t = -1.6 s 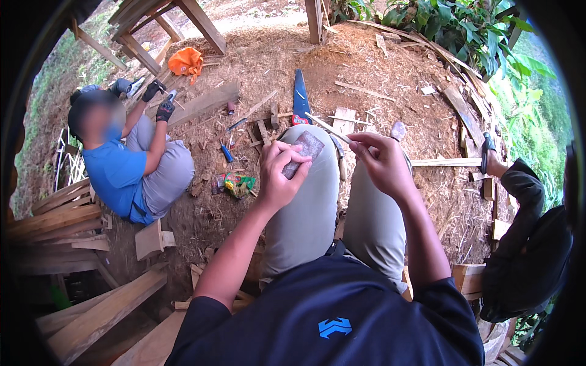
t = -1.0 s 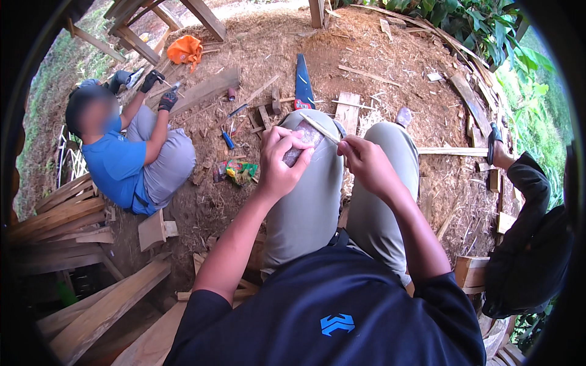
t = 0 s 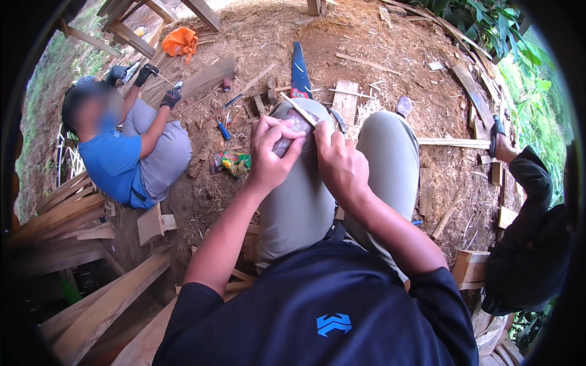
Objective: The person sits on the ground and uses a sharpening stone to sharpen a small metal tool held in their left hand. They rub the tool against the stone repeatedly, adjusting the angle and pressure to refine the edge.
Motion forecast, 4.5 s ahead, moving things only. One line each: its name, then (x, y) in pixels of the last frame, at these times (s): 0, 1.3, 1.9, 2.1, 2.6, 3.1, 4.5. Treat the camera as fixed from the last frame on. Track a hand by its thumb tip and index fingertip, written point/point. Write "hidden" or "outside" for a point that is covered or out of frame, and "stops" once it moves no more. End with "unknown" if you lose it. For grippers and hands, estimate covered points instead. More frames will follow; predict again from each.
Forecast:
thin pale bamboo stick: (302, 113) (311, 118) (311, 112) (313, 121) (306, 114) stops
right hand: (330, 144)/(331, 129) (329, 139)/(336, 138) (343, 140)/(344, 140) (345, 145)/(346, 145) (338, 141)/(337, 137) (343, 143)/(344, 142) (329, 137)/(336, 138)

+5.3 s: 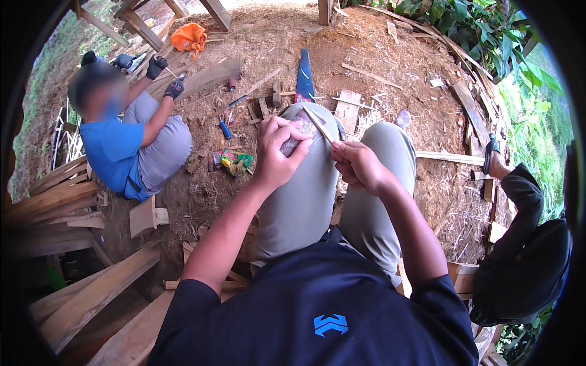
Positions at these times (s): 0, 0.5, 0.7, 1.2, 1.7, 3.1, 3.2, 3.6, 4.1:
thin pale bamboo stick: (320, 127) (309, 120) (310, 121) (315, 121) (309, 116) (335, 107) (335, 108) (356, 106) (394, 122)
worn purplish sandpaper piece: (297, 134) (302, 137) (303, 137) (298, 136) (297, 134) (310, 164) stops
left hand: (307, 142)/(302, 138) (304, 143)/(301, 139) (306, 142)/(303, 138) (308, 142)/(303, 139) (306, 143)/(303, 140) (299, 118)/(295, 102) (308, 114)/(304, 90) (328, 99)/(329, 91) (367, 142)/(363, 140)
right hand: (334, 138)/(342, 156) (325, 138)/(331, 147) (330, 141)/(337, 148) (343, 151)/(343, 144) (335, 150)/(338, 143) (359, 136)/(359, 131) (363, 136)/(363, 130) (390, 127)/(384, 115) (411, 111)/(421, 93)

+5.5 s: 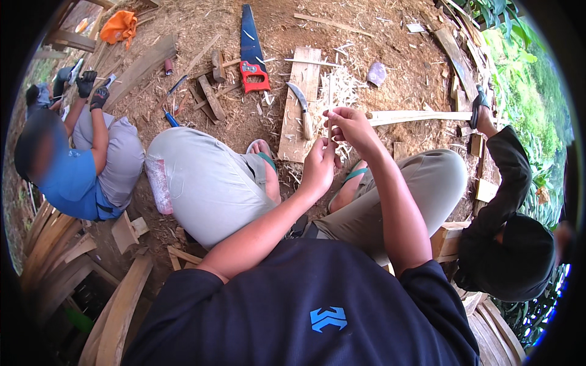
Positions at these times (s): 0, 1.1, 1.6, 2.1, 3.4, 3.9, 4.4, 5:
thin pale bamboo stick: (331, 119) (310, 128) (289, 143) (296, 153) (296, 154) (300, 155) (311, 152) (309, 153)
curved knife with wooden handle: (305, 110) (305, 110) (302, 108) (304, 119) (315, 164) (315, 160) (309, 164) (302, 160)
left hand: (334, 141)/(336, 145) (309, 141)/(317, 149) (292, 152)/(297, 159) (298, 162)/(302, 167) (297, 160)/(305, 166) (302, 159)/(309, 172) (318, 155)/(320, 164) (318, 155)/(318, 163)
right hand: (330, 112)/(326, 120) (311, 118)/(309, 124) (301, 122)/(306, 112) (306, 136)/(315, 126) (322, 165)/(334, 172) (325, 158)/(338, 164) (332, 161)/(346, 168) (333, 163)/(346, 168)

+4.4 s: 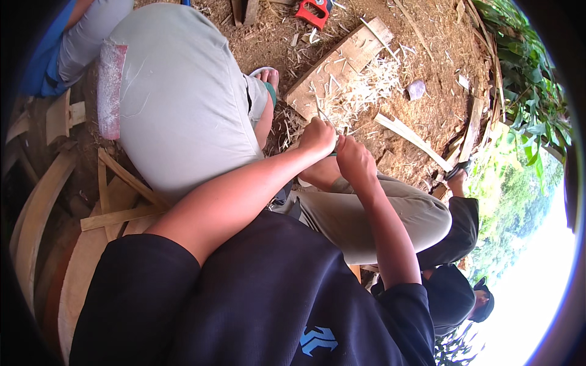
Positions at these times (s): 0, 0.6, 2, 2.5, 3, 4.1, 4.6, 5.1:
thin pale bamboo stick: (320, 113) (321, 114) (318, 112) (318, 114) (314, 111) (306, 109) stops
curved knife with wooden handle: (334, 131) (331, 125) (331, 127) (332, 122) (345, 122) (325, 129) (339, 127) (327, 131)
left hand: (327, 121)/(320, 130) (331, 122)/(322, 129) (327, 120)/(320, 128) (325, 121)/(317, 128) (317, 116)/(316, 133) (307, 116)/(305, 127) (306, 116)/(304, 126) (305, 118)/(300, 124)
right hand: (341, 137)/(347, 150) (341, 139)/(348, 150) (337, 135)/(343, 152) (335, 126)/(338, 143) (344, 129)/(347, 147) (324, 134)/(324, 146) (334, 135)/(336, 148) (325, 136)/(327, 152)

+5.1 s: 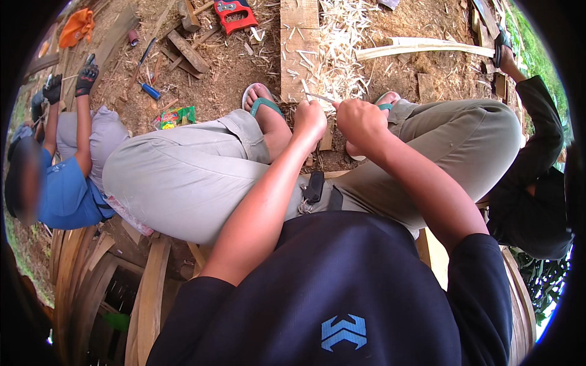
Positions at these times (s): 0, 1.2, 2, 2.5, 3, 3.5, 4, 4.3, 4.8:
thin pale bamboo stick: (307, 94) (307, 95) (305, 95) (297, 76) (303, 91) (307, 97) stops
curved knife with wooden handle: (333, 102) (335, 105) (331, 103) (333, 84) (330, 100) (329, 103) (336, 93) (340, 101) (330, 97)
left hand: (312, 103)/(316, 110) (314, 103)/(318, 111) (313, 103)/(316, 111) (302, 86)/(310, 95) (307, 98)/(311, 104) (312, 104)/(313, 109) (313, 103)/(316, 110) stops
right hand: (335, 109)/(350, 121) (337, 111)/(352, 122) (334, 115)/(341, 123) (340, 92)/(357, 106) (333, 106)/(351, 115) (330, 107)/(344, 118) (338, 98)/(352, 109) (342, 107)/(361, 117) (332, 105)/(348, 114)

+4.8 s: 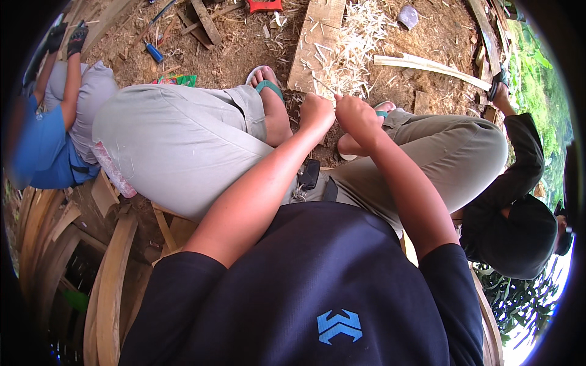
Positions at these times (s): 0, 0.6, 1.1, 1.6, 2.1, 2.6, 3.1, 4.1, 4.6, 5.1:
curved knife with wooden handle: (334, 93) (340, 87) (349, 100) (341, 102) (347, 96) (345, 107) (339, 102) (346, 96) (346, 109) (340, 97)
right hand: (335, 101)/(347, 113) (341, 92)/(349, 104) (352, 104)/(368, 118) (347, 110)/(357, 122) (349, 104)/(359, 115) (353, 119)/(363, 128) (341, 105)/(349, 119) (346, 104)/(359, 116) (352, 116)/(363, 129) (341, 101)/(350, 114)

